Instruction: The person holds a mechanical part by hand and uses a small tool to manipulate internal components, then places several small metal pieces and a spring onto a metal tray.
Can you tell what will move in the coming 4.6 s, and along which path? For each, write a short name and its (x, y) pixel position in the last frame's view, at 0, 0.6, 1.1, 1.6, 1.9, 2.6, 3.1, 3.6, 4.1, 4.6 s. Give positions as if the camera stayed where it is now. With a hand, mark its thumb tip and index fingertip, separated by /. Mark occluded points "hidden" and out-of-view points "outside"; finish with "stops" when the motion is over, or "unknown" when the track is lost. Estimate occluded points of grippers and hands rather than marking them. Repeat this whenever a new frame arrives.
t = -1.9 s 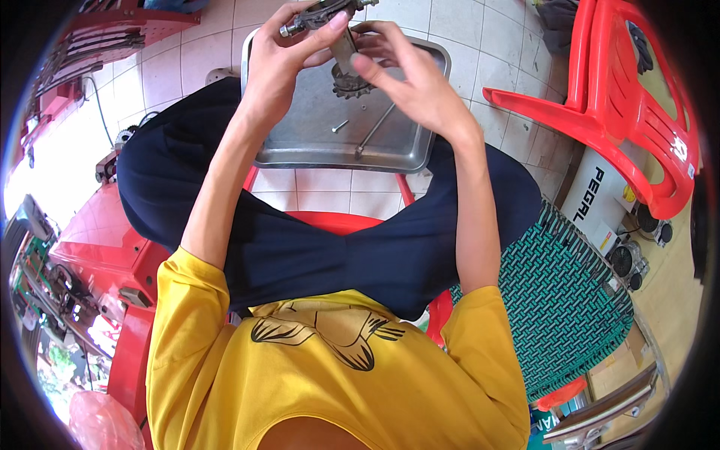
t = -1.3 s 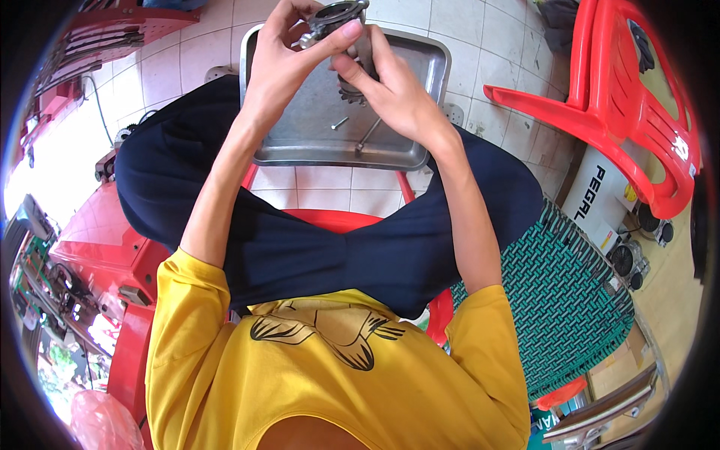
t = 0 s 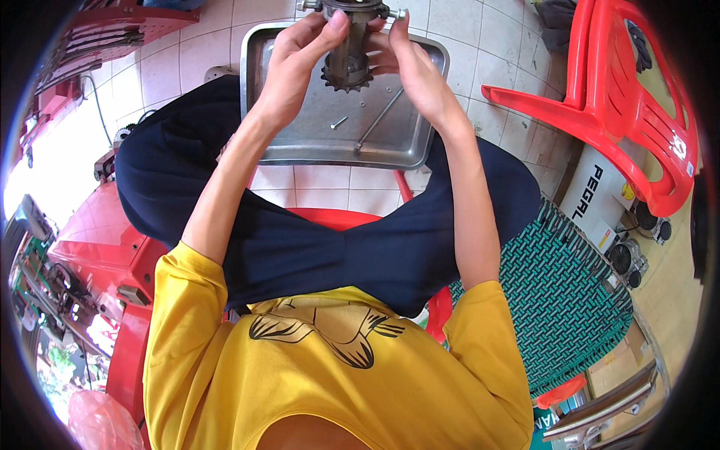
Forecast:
metal shaft assembly with sprocket and ring clamp: (349, 43) (355, 34) (354, 31) (354, 30) (352, 29) (351, 30) (312, 33) (321, 40) (307, 33) (307, 43)
long steel bolt: (379, 119) (379, 119) (379, 119) (379, 119) (379, 119) (379, 119) (379, 119) (367, 125) (367, 116) (307, 91)
left hand: (332, 18)/(351, 18) (349, 48)/(345, 12) (347, 52)/(338, 7) (350, 52)/(340, 9) (350, 50)/(339, 6) (364, 47)/(348, 10) outside (304, 2)/(327, 19) outside/(314, 7) (268, 26)/(312, 26)
right hand: (403, 15)/(353, 33) (405, 15)/(398, 43) (402, 17)/(393, 36) (408, 7)/(394, 38) (398, 12)/(392, 42) (408, 8)/(398, 36) (378, 76)/(393, 72) (391, 101)/(401, 112) (389, 90)/(396, 93) (372, 44)/(378, 47)

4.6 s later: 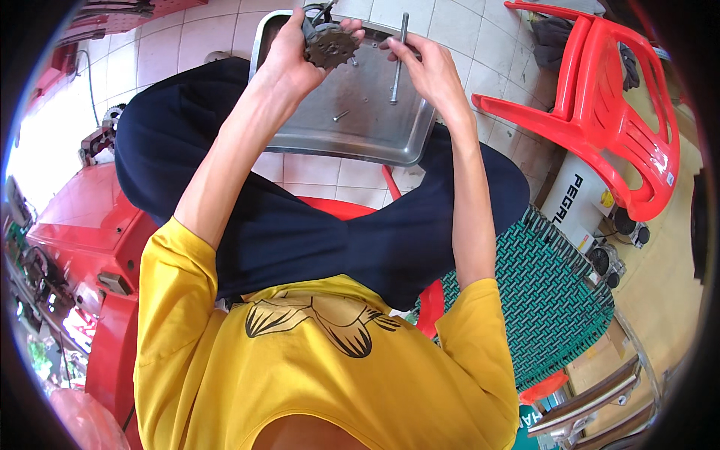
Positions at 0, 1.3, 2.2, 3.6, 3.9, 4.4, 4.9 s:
metal shaft assembly with sprocket and ring clamp: (326, 35) (310, 26) (321, 17) (323, 18) (324, 17) (324, 18) (331, 18)
long steel bolt: (399, 58) (417, 61) (413, 64) stops
left hand: (291, 13)/(333, 19) (296, 3)/(302, 11) outside outside outside outside outside
right hand: (391, 43)/(392, 48) (383, 47)/(385, 44) (374, 42)/(375, 44) (371, 44)/(371, 48) (378, 39)/(374, 44) (373, 43)/(372, 51) (386, 36)/(381, 46)

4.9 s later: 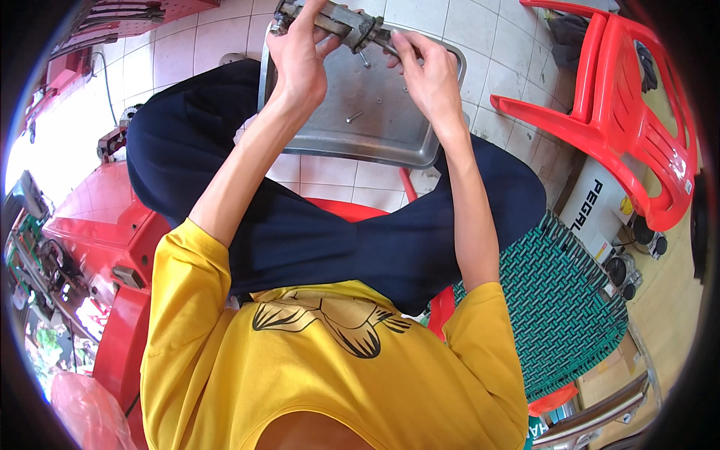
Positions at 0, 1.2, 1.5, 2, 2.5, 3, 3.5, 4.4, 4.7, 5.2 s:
right hand: (392, 35)/(389, 46) (379, 39)/(376, 38) (375, 41)/(372, 42) (380, 32)/(370, 39) (374, 40)/(372, 43) (381, 31)/(367, 50) (377, 32)/(368, 42) (373, 37)/(373, 45) (377, 39)/(374, 48) (378, 36)/(380, 39)

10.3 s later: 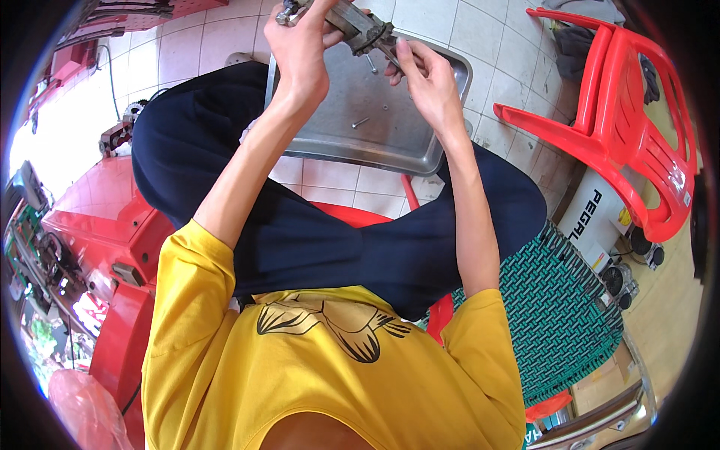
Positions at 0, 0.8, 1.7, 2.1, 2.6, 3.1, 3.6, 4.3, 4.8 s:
right hand: (395, 43)/(387, 57) (383, 53)/(388, 57) (388, 47)/(387, 57) (393, 43)/(388, 51) (383, 52)/(385, 55) (387, 48)/(390, 53) stops

